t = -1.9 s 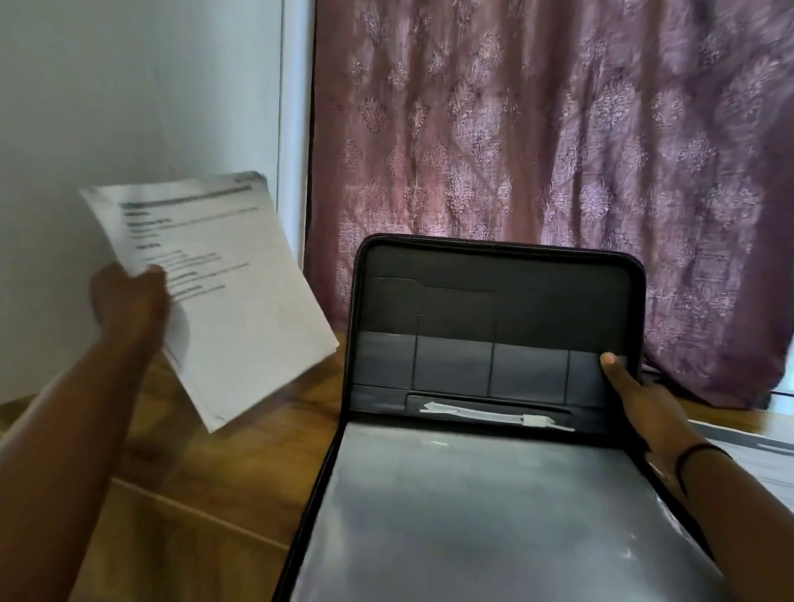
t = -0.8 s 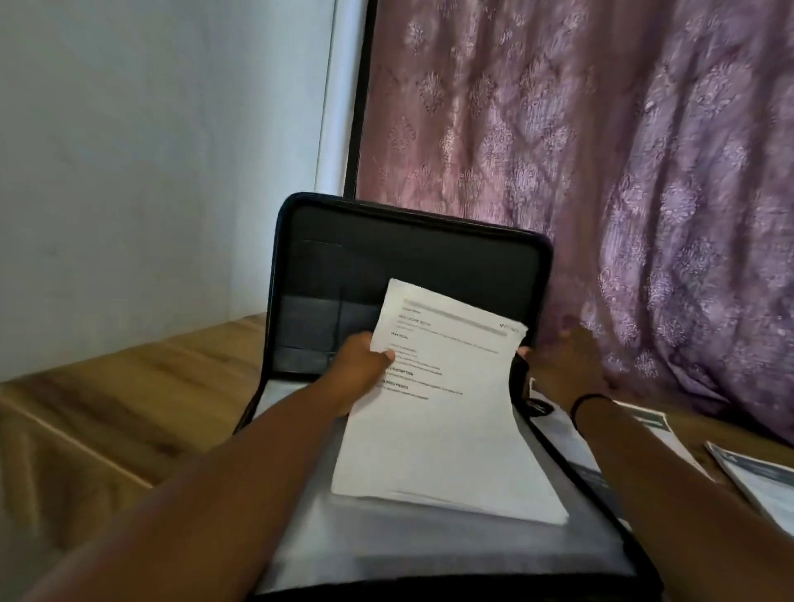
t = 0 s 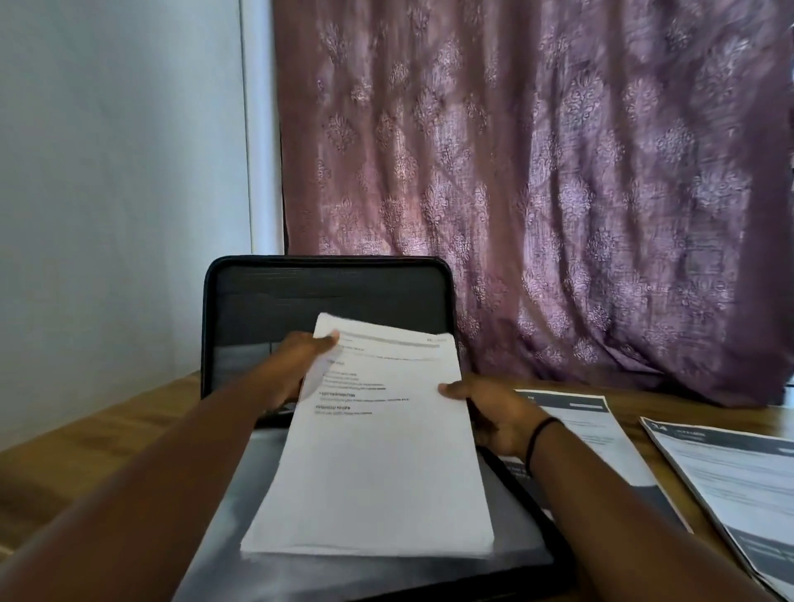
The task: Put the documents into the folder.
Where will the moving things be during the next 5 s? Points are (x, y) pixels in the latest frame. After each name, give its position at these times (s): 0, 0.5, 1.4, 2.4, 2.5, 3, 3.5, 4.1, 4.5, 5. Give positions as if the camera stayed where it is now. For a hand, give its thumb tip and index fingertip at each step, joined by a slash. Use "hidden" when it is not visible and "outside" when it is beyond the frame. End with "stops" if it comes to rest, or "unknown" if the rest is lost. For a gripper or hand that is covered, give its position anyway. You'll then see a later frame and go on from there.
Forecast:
black zip folder with clear sleeves: (279, 441) (342, 450) (336, 429) (336, 429) (336, 429) (336, 429) (336, 429) (370, 468) (369, 471) (367, 458)
stack of white printed pages: (382, 441) (486, 472) (471, 438) (414, 489) (420, 496) (406, 501) (471, 437) (532, 377) (561, 356) (544, 428)
left hand: (341, 337)/(339, 352) (380, 381)/(355, 377) (387, 352)/(378, 394) (398, 397)/(394, 403) (397, 403)/(394, 411) (412, 408)/(415, 433) (441, 448)/(423, 408) (451, 456)/(434, 452) (440, 435)/(439, 427) (450, 439)/(443, 435)
right hand: (438, 396)/(427, 393) (537, 430)/(524, 433) (547, 465)/(546, 483) (503, 438)/(518, 418) (512, 453)/(525, 446) (529, 464)/(503, 463) unknown

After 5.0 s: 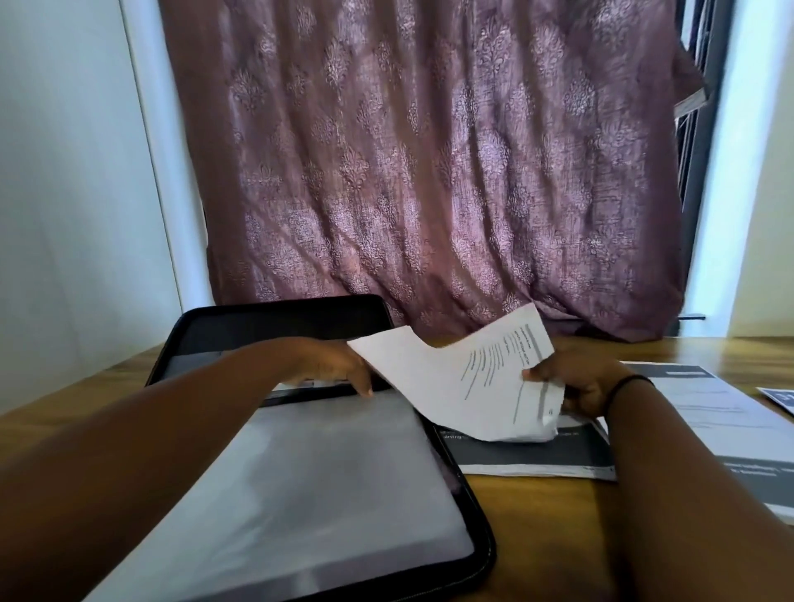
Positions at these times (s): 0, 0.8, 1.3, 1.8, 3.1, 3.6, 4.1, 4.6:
black zip folder with clear sleeves: (292, 428) (299, 424) (295, 429) (292, 433) (292, 430) (289, 421) (291, 417) (276, 414)
stack of white printed pages: (471, 379) (489, 331) (492, 332) (517, 341) (535, 441) (538, 451) (505, 443) (496, 433)
left hand: (378, 399)/(374, 397) (417, 404)/(414, 376) (377, 415)/(373, 422) (359, 393)/(359, 411) (377, 382)/(367, 382) (368, 378)/(383, 384) (367, 372)/(383, 372) (378, 378)/(344, 374)
right hand: (525, 380)/(512, 368) (563, 361)/(547, 355) (559, 362)/(549, 364) (586, 343)/(583, 333) (592, 384)/(565, 371) (596, 380)/(573, 375) (571, 372)/(544, 359) (572, 376)/(549, 377)

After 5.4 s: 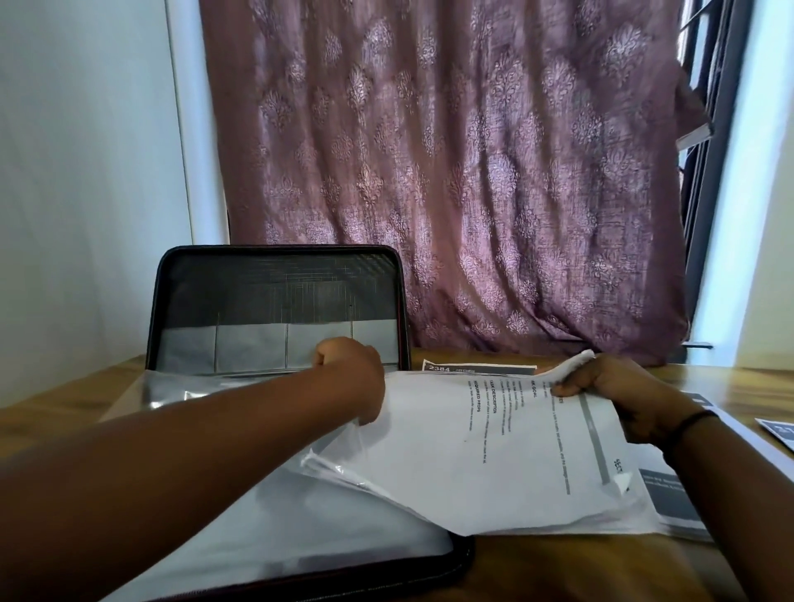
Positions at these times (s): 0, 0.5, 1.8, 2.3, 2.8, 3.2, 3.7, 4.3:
black zip folder with clear sleeves: (279, 403) (279, 393) (235, 429) (236, 417) (241, 414) (257, 418) (265, 416) (266, 410)
stack of white printed pages: (484, 444) (498, 447) hidden (472, 448) (463, 437) (435, 451) (354, 454) (278, 474)
left hand: (361, 404)/(361, 363) (395, 357)/(395, 353) (310, 394)/(319, 396) (323, 373)/(344, 315) (284, 422)/(312, 315) (272, 437)/(293, 341) (276, 453)/(298, 358) (273, 419)/(288, 344)

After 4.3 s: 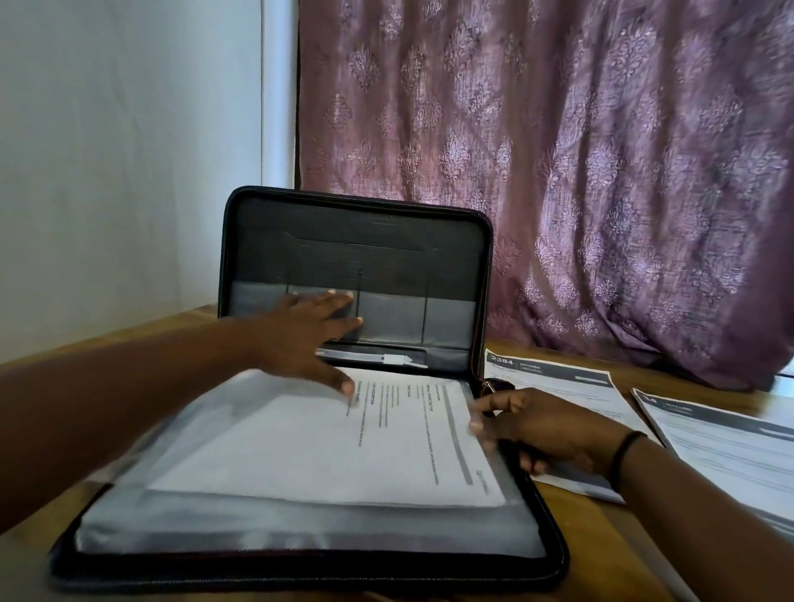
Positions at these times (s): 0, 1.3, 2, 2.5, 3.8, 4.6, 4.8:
black zip folder with clear sleeves: (341, 379) (332, 407) (321, 391) (309, 397) (332, 396) (317, 386) (315, 383)
stack of white printed pages: (347, 443) (341, 398) (287, 324) (293, 328) (330, 315) stops
stack of dark-banded pages marked 2384: (564, 403) (564, 403) (564, 403) (564, 403) (564, 403) (599, 434) (641, 348)
left hand: (353, 389)/(363, 316) (250, 324)/(250, 311) (265, 350)/(244, 306) (229, 362)/(244, 343) (390, 352)/(369, 318) (476, 397)/(469, 389) (477, 379)/(467, 388)
right hand: (468, 431)/(461, 414) (512, 361)/(509, 369) (382, 327)/(411, 297) (353, 430)/(365, 389) (495, 374)/(508, 390) (591, 412)/(598, 411) (689, 323)/(687, 339)

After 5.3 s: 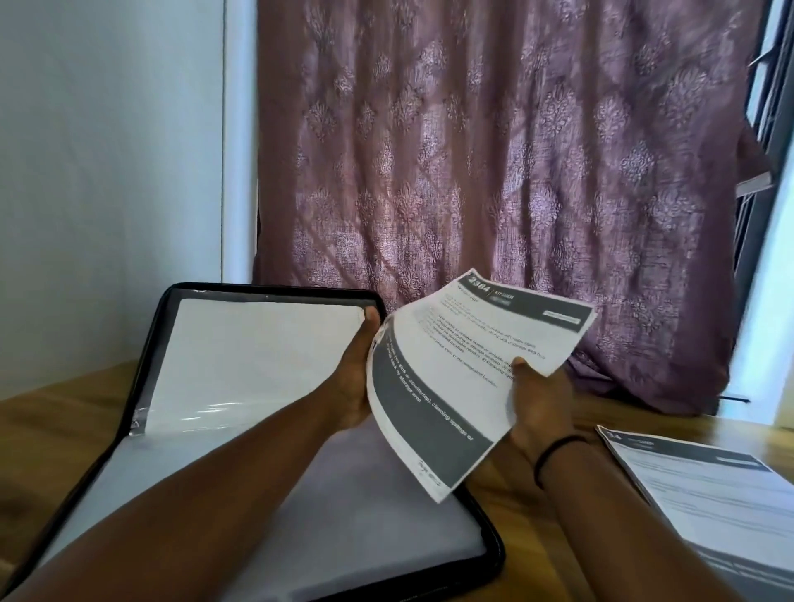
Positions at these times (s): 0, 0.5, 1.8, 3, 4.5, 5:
black zip folder with clear sleeves: (261, 428) (261, 428) (279, 441) (278, 442) (285, 453) (288, 450)
stack of dark-banded pages marked 2384: (465, 372) (450, 417) (572, 372) (556, 400) (539, 456) (506, 426)
left hand: (382, 314)/(429, 335) (357, 389)/(364, 392) (422, 462)/(379, 462) (395, 405)/(370, 426) (369, 381)/(392, 400) (396, 379)/(418, 373)
right hand: (515, 360)/(517, 345) (624, 340)/(528, 379) (625, 398)/(626, 394) (611, 416)/(610, 419) (600, 447)/(593, 447) (577, 422)/(559, 412)

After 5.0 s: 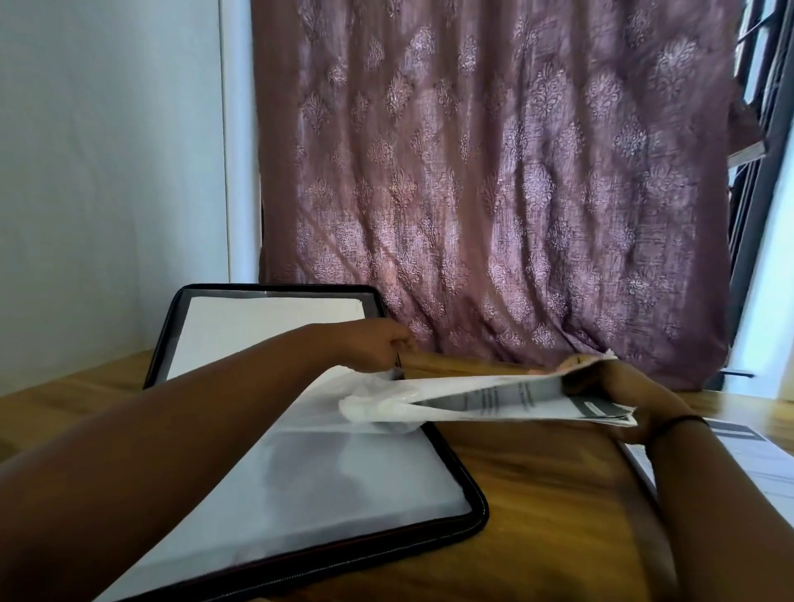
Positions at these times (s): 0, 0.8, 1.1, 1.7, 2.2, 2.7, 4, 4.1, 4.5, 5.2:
black zip folder with clear sleeves: (285, 422) (278, 422) (276, 424) (267, 421) (263, 416) (257, 415) (262, 418) (261, 420) (261, 423) (292, 426)
stack of dark-banded pages marked 2384: (490, 397) (483, 409) (495, 423) (425, 397) (422, 410) (373, 436) (249, 439) (261, 427) (282, 357) (271, 354)
left hand: (389, 357)/(411, 352) (364, 406)/(363, 412) (372, 421)/(370, 430) (356, 458)/(364, 409) (347, 459)/(361, 453) (364, 508)/(374, 507) (266, 489)/(299, 449) (231, 479)/(252, 452) (180, 318)/(179, 313) (323, 371)/(299, 364)
right hand: (564, 394)/(546, 384) (555, 397)/(549, 390) (560, 387)/(571, 398) (495, 404)/(486, 411) (493, 404)/(486, 409) (438, 419)/(429, 410) (409, 427)/(410, 424) (417, 375)/(410, 381) (437, 327)/(458, 309) (412, 422)/(411, 427)

